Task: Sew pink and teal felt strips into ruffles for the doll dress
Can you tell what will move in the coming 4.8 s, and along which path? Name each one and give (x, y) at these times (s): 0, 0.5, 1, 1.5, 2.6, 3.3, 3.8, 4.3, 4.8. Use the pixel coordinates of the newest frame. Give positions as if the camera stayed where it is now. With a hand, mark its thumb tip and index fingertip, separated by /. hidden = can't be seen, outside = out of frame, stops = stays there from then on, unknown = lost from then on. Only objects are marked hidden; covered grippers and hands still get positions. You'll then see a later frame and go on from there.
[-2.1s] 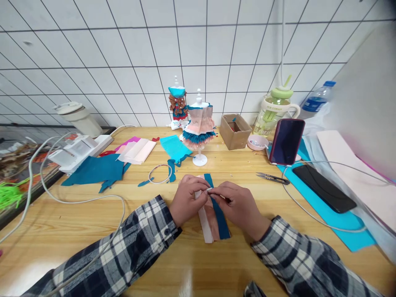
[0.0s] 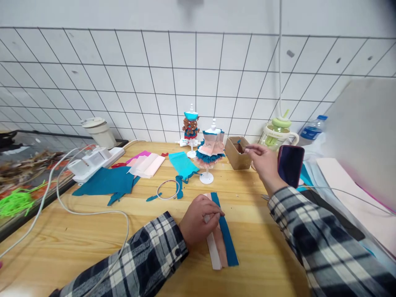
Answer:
thin white tape roll: (168, 190) (168, 190) (168, 190) (168, 190) (168, 190) (168, 190) (168, 190) (160, 169) (187, 189)
small white piece of tape: (221, 215) (221, 215) (220, 205) (218, 206) (238, 199) hidden hidden hidden hidden
left hand: (219, 214)/(226, 217) (219, 213)/(226, 217) (214, 206)/(221, 207) (218, 209)/(222, 211) (238, 219)/(235, 213) (240, 220)/(235, 209) (173, 198)/(173, 194) (162, 178)/(163, 178) (194, 205)/(194, 200)
right hand: (245, 150)/(246, 148) (251, 148)/(250, 141) (223, 205)/(220, 199) (220, 207)/(219, 208) (242, 200)/(239, 202) (247, 202)/(241, 201) (250, 193)/(246, 194) (238, 199)/(232, 198) (230, 209)/(229, 195)

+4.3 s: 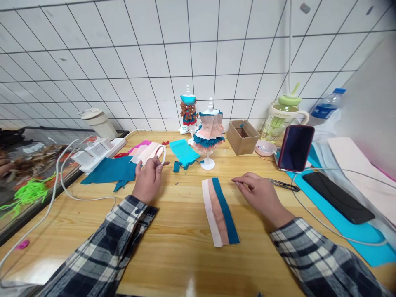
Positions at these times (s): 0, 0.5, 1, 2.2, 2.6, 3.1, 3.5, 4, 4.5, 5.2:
thin white tape roll: (159, 157) (187, 174) (203, 189) (205, 187) (204, 188) (206, 191) (178, 170) (171, 172) stops
small white piece of tape: hidden hidden hidden hidden hidden hidden (236, 184) (222, 194) (216, 204) (224, 190)
left hand: (160, 165)/(162, 164) (192, 189)/(193, 184) (211, 205)/(213, 202) (210, 205)/(217, 199) (210, 203)/(214, 199) (210, 202)/(211, 205) (179, 174)/(181, 176) (188, 178)/(186, 174) (215, 205)/(215, 208) (222, 199)/(228, 190)
right hand: (237, 182)/(232, 182) (228, 192)/(228, 179) (218, 201)/(216, 198) (220, 199)/(218, 192) (222, 199)/(219, 185) (222, 198)/(218, 200) (240, 186)/(236, 188) (228, 194)/(226, 196) (220, 202)/(218, 202) (228, 193)/(223, 191)

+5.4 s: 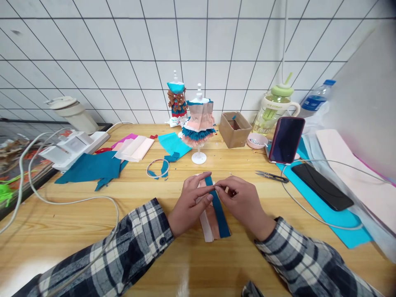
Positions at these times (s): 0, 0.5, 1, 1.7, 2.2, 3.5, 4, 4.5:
small white piece of tape: (215, 187) (209, 189) (209, 187) (209, 189) (212, 192) (213, 196) (212, 190) (211, 191)
left hand: (212, 195)/(219, 187) (207, 190)/(211, 191) (198, 192)/(211, 192) (208, 191)/(210, 194) (209, 194)/(212, 197) (208, 198)/(216, 198) (206, 194)/(214, 193) (209, 194)/(214, 195)
right hand: (218, 188)/(214, 188) (212, 191)/(208, 191) (214, 192)/(208, 190) (213, 192)/(209, 191) (215, 194)/(215, 194) (243, 124)/(243, 122) (222, 183)/(219, 181) (214, 192)/(213, 192)

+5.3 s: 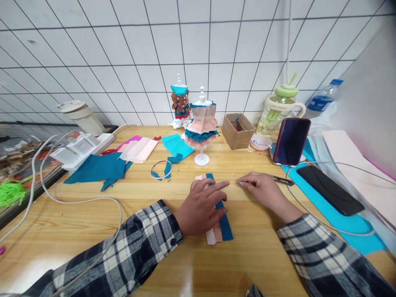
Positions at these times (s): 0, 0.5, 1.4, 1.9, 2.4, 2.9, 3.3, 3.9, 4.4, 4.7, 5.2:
thin white tape roll: (161, 170) (161, 170) (161, 170) (159, 166) (156, 162) (136, 154) (200, 190) (199, 192) (179, 180) (159, 164) (162, 171)
small white piece of tape: hidden hidden hidden hidden hidden hidden hidden hidden (221, 204) (233, 180) (214, 201)
left hand: (225, 210)/(225, 203) (236, 206)/(232, 197) (236, 205)/(229, 198) (179, 180)/(181, 179) (157, 165)/(157, 165) (147, 158)/(152, 160) (205, 208)/(205, 212) (205, 208)/(205, 209) (174, 183)/(181, 196) (169, 173)/(169, 171) (211, 202)/(210, 202)
right hand: (241, 182)/(238, 184) (239, 184)/(236, 185) (245, 182)/(241, 185) (249, 176)/(243, 177) (241, 180)/(237, 180) (239, 181)/(234, 179) (212, 204)/(213, 192) (215, 201)/(214, 191) (225, 203)/(222, 208) (236, 180)/(236, 183) (217, 200)/(217, 202)

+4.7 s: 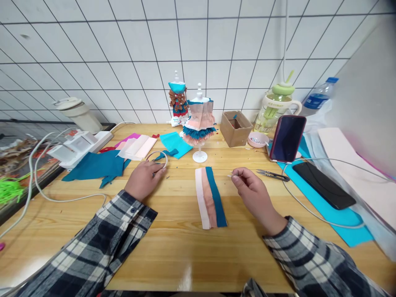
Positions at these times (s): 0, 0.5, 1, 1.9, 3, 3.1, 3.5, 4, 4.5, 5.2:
small white piece of tape: (230, 176) (211, 196) (217, 187) (212, 191) (212, 192) (212, 192) (213, 187) (211, 190) (209, 189) (206, 191)
left hand: (167, 170)/(167, 169) (208, 198)/(207, 198) (215, 191)/(220, 188) (212, 194)/(214, 196) (212, 195)/(215, 196) (211, 194)/(215, 196) (211, 192)/(216, 192) (208, 191)/(213, 192) (206, 189)/(211, 189) (207, 192)/(205, 196)
right hand: (232, 176)/(232, 179) (214, 195)/(214, 198) (227, 182)/(228, 175) (215, 193)/(212, 195) (215, 195)/(213, 195) (214, 195)/(213, 195) (218, 182)/(223, 184) (240, 124)/(239, 123) (229, 148)/(225, 146) (208, 192)/(206, 193)

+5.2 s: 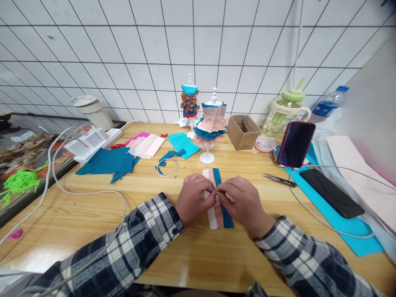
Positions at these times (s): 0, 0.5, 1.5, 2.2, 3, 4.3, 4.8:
small white piece of tape: (216, 191) (243, 174) (245, 175) hidden hidden hidden hidden
left hand: (217, 192)/(214, 197) (218, 193)/(219, 194) (231, 203)/(226, 194) (247, 192)/(241, 185) (244, 184)/(235, 182) (249, 193)/(242, 184) (242, 190)/(240, 181)
right hand: (218, 192)/(216, 193) (247, 174)/(244, 175) (257, 179)/(246, 176) (260, 183)/(245, 177) (252, 179)/(243, 175) (257, 180)/(247, 177) (260, 174)/(249, 170)

